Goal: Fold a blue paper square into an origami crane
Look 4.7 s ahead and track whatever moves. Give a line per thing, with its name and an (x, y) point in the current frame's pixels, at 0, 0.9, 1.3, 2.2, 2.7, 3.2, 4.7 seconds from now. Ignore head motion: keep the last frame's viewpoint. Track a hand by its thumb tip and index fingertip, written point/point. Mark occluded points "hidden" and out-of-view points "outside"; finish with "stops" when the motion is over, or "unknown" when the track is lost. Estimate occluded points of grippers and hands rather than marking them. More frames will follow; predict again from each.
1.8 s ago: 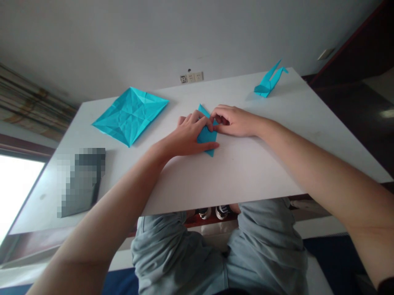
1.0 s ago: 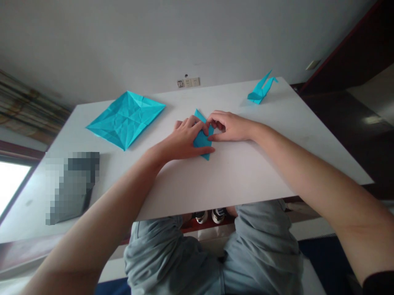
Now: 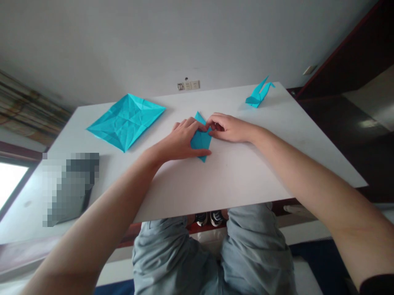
small folded blue origami paper: (201, 139) (203, 130) (203, 128) (203, 128) (203, 127) (206, 131) (205, 133)
left hand: (207, 153)/(205, 133) (200, 139)/(204, 132) (200, 135)/(202, 132) (200, 133)/(199, 134) (195, 135)/(203, 136) (197, 135)/(203, 133) (197, 134)/(200, 122)
right hand: (210, 136)/(207, 132) (208, 138)/(208, 128) (205, 130)/(208, 129) (206, 137)/(206, 131) (208, 123)/(201, 125) (212, 126)/(205, 127) (212, 127)/(207, 116)

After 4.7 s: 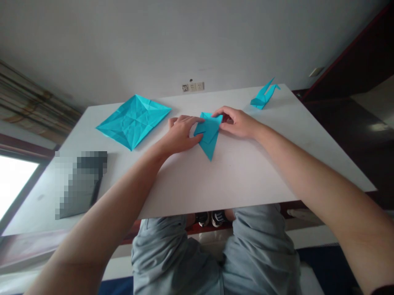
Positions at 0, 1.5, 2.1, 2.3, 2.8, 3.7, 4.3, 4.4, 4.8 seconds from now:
left hand: (201, 134)/(204, 123) (211, 147)/(212, 134) (204, 134)/(209, 132) (205, 135)/(208, 131) (205, 136)/(206, 130) (208, 146)/(210, 124) (208, 146)/(208, 126) (209, 143)/(209, 126) (204, 139)/(208, 126)
right hand: (216, 128)/(211, 117) (213, 129)/(207, 124) (213, 140)/(208, 131) (211, 140)/(206, 129) (211, 139)/(201, 116) (216, 128)/(206, 118) (212, 124)/(208, 113) (213, 123)/(210, 116) (212, 123)/(210, 119)

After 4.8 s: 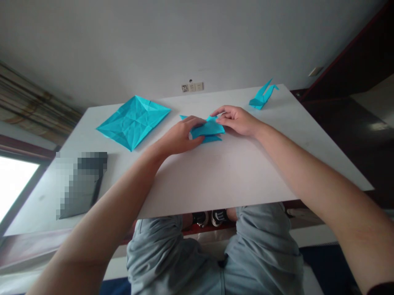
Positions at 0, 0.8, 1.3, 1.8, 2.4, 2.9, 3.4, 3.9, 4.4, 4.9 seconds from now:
left hand: (204, 139)/(208, 126) (197, 129)/(199, 125) (200, 122)/(193, 131) (202, 123)/(197, 123) (197, 128)/(192, 126) (197, 121)/(200, 120) (203, 134)/(205, 122) (209, 142)/(206, 124) (217, 149)/(208, 125) (204, 141)/(212, 131)
right hand: (211, 123)/(210, 119) (211, 132)/(211, 127) (209, 131)/(211, 127) (212, 126)/(210, 126) (211, 132)/(204, 115) (211, 139)/(201, 118) (216, 122)/(213, 113) (214, 133)/(206, 129) (211, 137)/(206, 128) (214, 134)/(211, 131)

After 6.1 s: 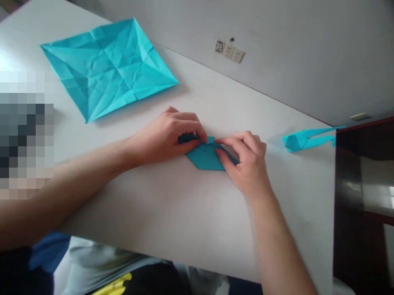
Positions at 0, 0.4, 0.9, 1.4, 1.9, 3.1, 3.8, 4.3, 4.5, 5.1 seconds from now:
small folded blue origami paper: (208, 153) (208, 154) (212, 154) (211, 155) (213, 154) (214, 148) stops
left hand: (200, 142)/(202, 144) (200, 150)/(196, 150) (204, 169)/(206, 166) (209, 155)/(213, 151) (207, 152)/(206, 148) (201, 142)/(208, 144) (203, 148)/(208, 139) (205, 151)/(211, 141) (208, 152)/(213, 141) (204, 150)/(204, 148)
right hand: (220, 149)/(212, 143) (218, 154)/(211, 151) (221, 156)/(216, 157) (217, 158)/(215, 156) (214, 157)/(223, 152) (223, 155)/(215, 155) (217, 152)/(215, 148) (215, 152)/(212, 144) (215, 152)/(215, 137) (216, 150)/(216, 141)

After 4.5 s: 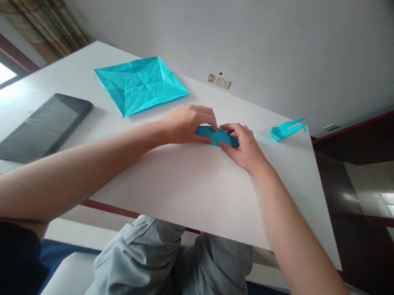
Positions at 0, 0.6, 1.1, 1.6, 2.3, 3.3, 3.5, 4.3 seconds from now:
small folded blue origami paper: (216, 136) (216, 139) (212, 145) (223, 133) (225, 127) (225, 127) (225, 127) (226, 130)
left hand: (213, 140)/(216, 133) (210, 140)/(209, 139) (210, 142)/(211, 143) (228, 133)/(212, 134) (228, 133)/(218, 116) (229, 126)/(214, 115) (230, 125)/(210, 116) (232, 135)/(214, 128)
right hand: (219, 142)/(217, 130) (219, 141)/(218, 134) (218, 141)/(229, 136) (229, 130)/(241, 113) (228, 127)/(236, 122) (228, 127)/(238, 120) (227, 128)/(239, 124) (227, 133)/(240, 115)

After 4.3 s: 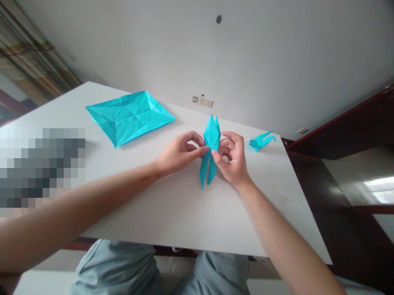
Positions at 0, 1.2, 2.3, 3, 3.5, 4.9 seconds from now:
small folded blue origami paper: (211, 149) (209, 145) (215, 141) (213, 147) stops
left hand: (216, 153)/(200, 148) (216, 144)/(199, 145) (216, 153)/(211, 146) (219, 157)/(206, 152) (209, 151)/(206, 149) (215, 153)/(201, 141)
right hand: (211, 152)/(220, 135) (208, 152)/(218, 146) (210, 157)/(223, 140) (211, 155)/(224, 145) (215, 156)/(224, 144) (207, 155)/(225, 137)

